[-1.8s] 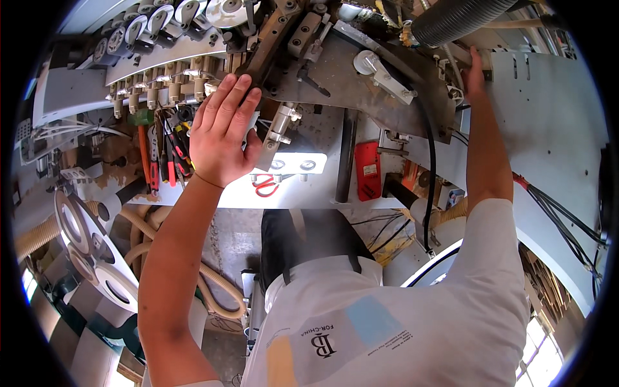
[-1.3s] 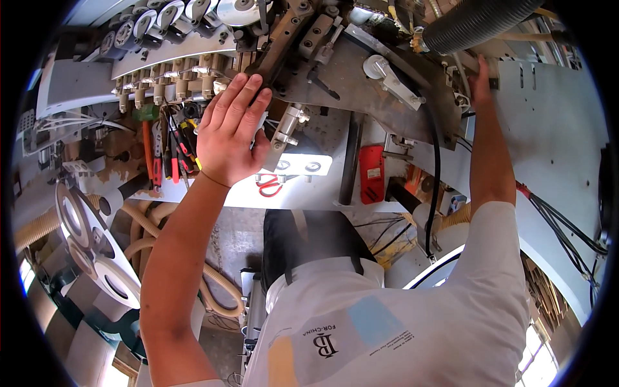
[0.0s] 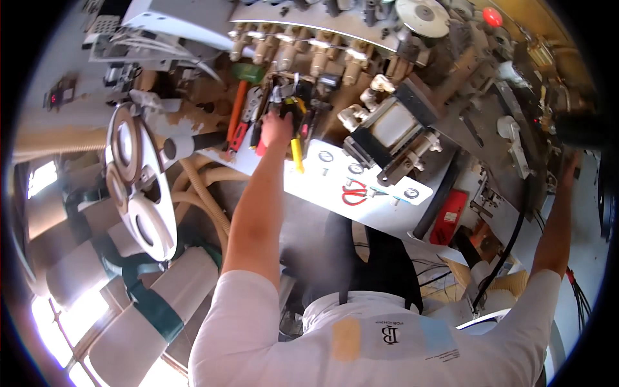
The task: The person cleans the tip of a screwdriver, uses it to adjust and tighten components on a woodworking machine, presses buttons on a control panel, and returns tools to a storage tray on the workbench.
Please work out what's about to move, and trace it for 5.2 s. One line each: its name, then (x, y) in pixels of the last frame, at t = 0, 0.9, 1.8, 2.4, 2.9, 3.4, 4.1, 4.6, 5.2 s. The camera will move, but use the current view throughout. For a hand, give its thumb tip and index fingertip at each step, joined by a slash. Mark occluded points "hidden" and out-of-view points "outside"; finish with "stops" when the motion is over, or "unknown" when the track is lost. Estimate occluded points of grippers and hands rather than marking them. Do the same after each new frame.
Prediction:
screwdriver with black and red handle: hidden (465, 123) hidden hidden hidden (542, 167) (464, 189) (427, 224) (428, 225)
left hand: (299, 111)/(286, 108) (419, 141)/(444, 115) (495, 77)/(489, 72) (514, 89)/(502, 81) (522, 104)/(517, 110) (537, 151)/(532, 146) (439, 232)/(442, 201) (406, 266)/(412, 239) (407, 267)/(412, 243)
right hand: (584, 153)/(584, 145) (574, 142)/(560, 130) (579, 144)/(565, 137) (581, 146)/(568, 138) (575, 141)/(562, 133) (575, 143)/(565, 132) (576, 141)/(567, 129) (581, 142)/(572, 135) (579, 143)/(567, 137)

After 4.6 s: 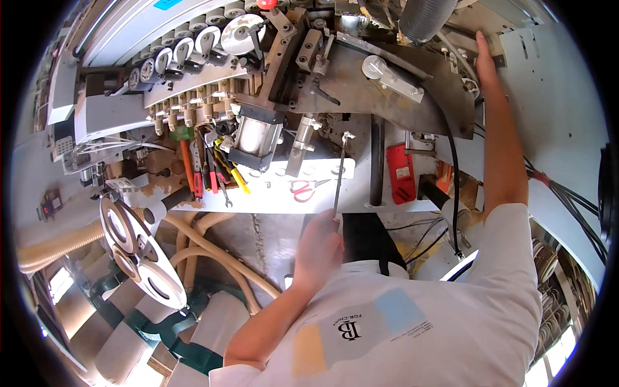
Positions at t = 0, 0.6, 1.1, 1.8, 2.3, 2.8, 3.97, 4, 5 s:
screwdriver with black and red handle: (338, 193) (339, 194) (340, 193) (359, 209) (357, 214) (344, 214) (338, 206) (338, 206) (333, 195)
left hand: (334, 236)/(331, 212) (335, 237)/(333, 215) (337, 240)/(336, 222) (340, 251)/(343, 233) (343, 257)/(343, 238) (335, 258)/(337, 238) (332, 253)/(336, 231) (332, 252)/(336, 230) (329, 240)/(329, 219)
right hand: (481, 32)/(473, 34) (479, 34)/(468, 38) (484, 92)/(479, 86) (406, 165)/(400, 166) (405, 178)/(400, 166) (399, 187)/(394, 186) (427, 150)/(418, 166) (425, 148)/(417, 163) (382, 155)/(380, 159)

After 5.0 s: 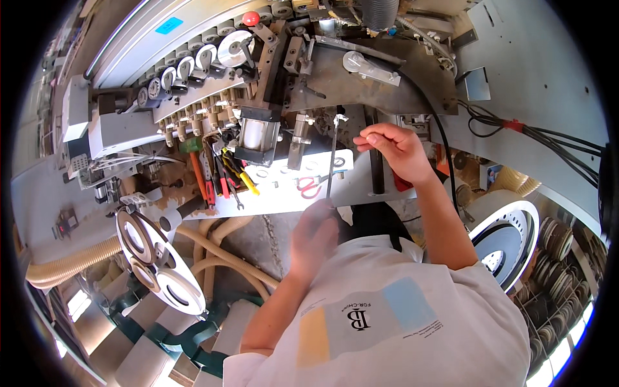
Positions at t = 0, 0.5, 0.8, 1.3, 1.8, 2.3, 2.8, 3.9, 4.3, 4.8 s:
screwdriver with black and red handle: (330, 179) (334, 188) (329, 189) (333, 189) (328, 176) (323, 105) (348, 158) (261, 182) (234, 103) (245, 99)
left hand: (330, 221)/(329, 202) (336, 223)/(333, 202) (332, 224)/(329, 204) (336, 226)/(334, 206) (327, 215)/(325, 198) (321, 138)/(318, 116) (333, 205)/(334, 179) (276, 204)/(284, 185) (248, 115)/(250, 115) (257, 115)/(251, 106)
right hand: (368, 136)/(368, 141) (374, 134)/(368, 130) (370, 141)/(371, 142) (374, 140)/(369, 137) (378, 138)/(372, 134) (392, 156)/(384, 153) (406, 115)/(396, 111) (361, 193)/(370, 192) (374, 160)/(378, 164) (351, 136)/(355, 144)

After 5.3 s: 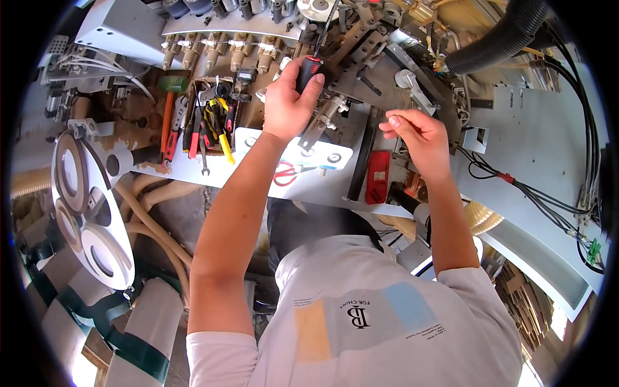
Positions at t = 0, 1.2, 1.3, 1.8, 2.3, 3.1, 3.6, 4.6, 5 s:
screwdriver with black and red handle: (316, 52) (317, 55) (313, 54) (315, 54) (316, 57) (313, 72) (305, 62) (312, 61) (313, 63)
left hand: (321, 77)/(312, 64) (321, 79)/(312, 63) (319, 79)/(308, 63) (321, 80)/(309, 62) (321, 82)/(309, 64) (322, 87)/(312, 69) (311, 85)/(302, 72) (316, 84)/(307, 75) (320, 87)/(308, 73)
right hand: (396, 110)/(394, 128) (345, 256)/(348, 250) (337, 273)/(350, 259) (329, 259)/(342, 248) (307, 245)/(294, 247) outside (469, 78)/(456, 89) (479, 78)/(468, 77) (483, 79)/(470, 79)

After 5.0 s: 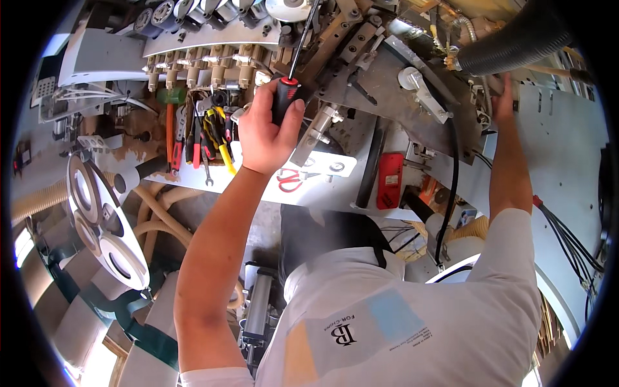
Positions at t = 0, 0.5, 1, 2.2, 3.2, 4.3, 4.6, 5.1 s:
left hand: (301, 102)/(287, 86) (303, 101)/(288, 86) (300, 98)/(287, 86) (274, 99)/(267, 90) (273, 100)/(263, 90) (302, 105)/(289, 87) stops
right hand: (508, 74)/(494, 73) (511, 76)/(500, 76) (509, 73)/(494, 73) (489, 71)/(484, 70) (487, 70)/(476, 65) (503, 76)/(485, 72) stops

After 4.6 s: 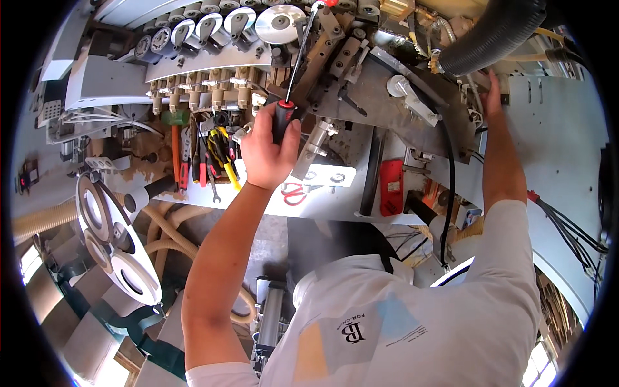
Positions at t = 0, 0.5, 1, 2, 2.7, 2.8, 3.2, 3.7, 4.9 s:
screwdriver with black and red handle: (288, 95) (288, 95) (390, 131) (426, 85) (428, 87) (426, 86) (429, 86) (434, 107) (442, 96)
left hand: (295, 122)/(283, 107) (295, 120)/(282, 107) (362, 153)/(373, 128) (434, 105)/(427, 103) (431, 111)/(417, 87) (430, 108)/(416, 85) (432, 112)/(417, 88) (427, 135)/(418, 106) (445, 118)/(438, 109)

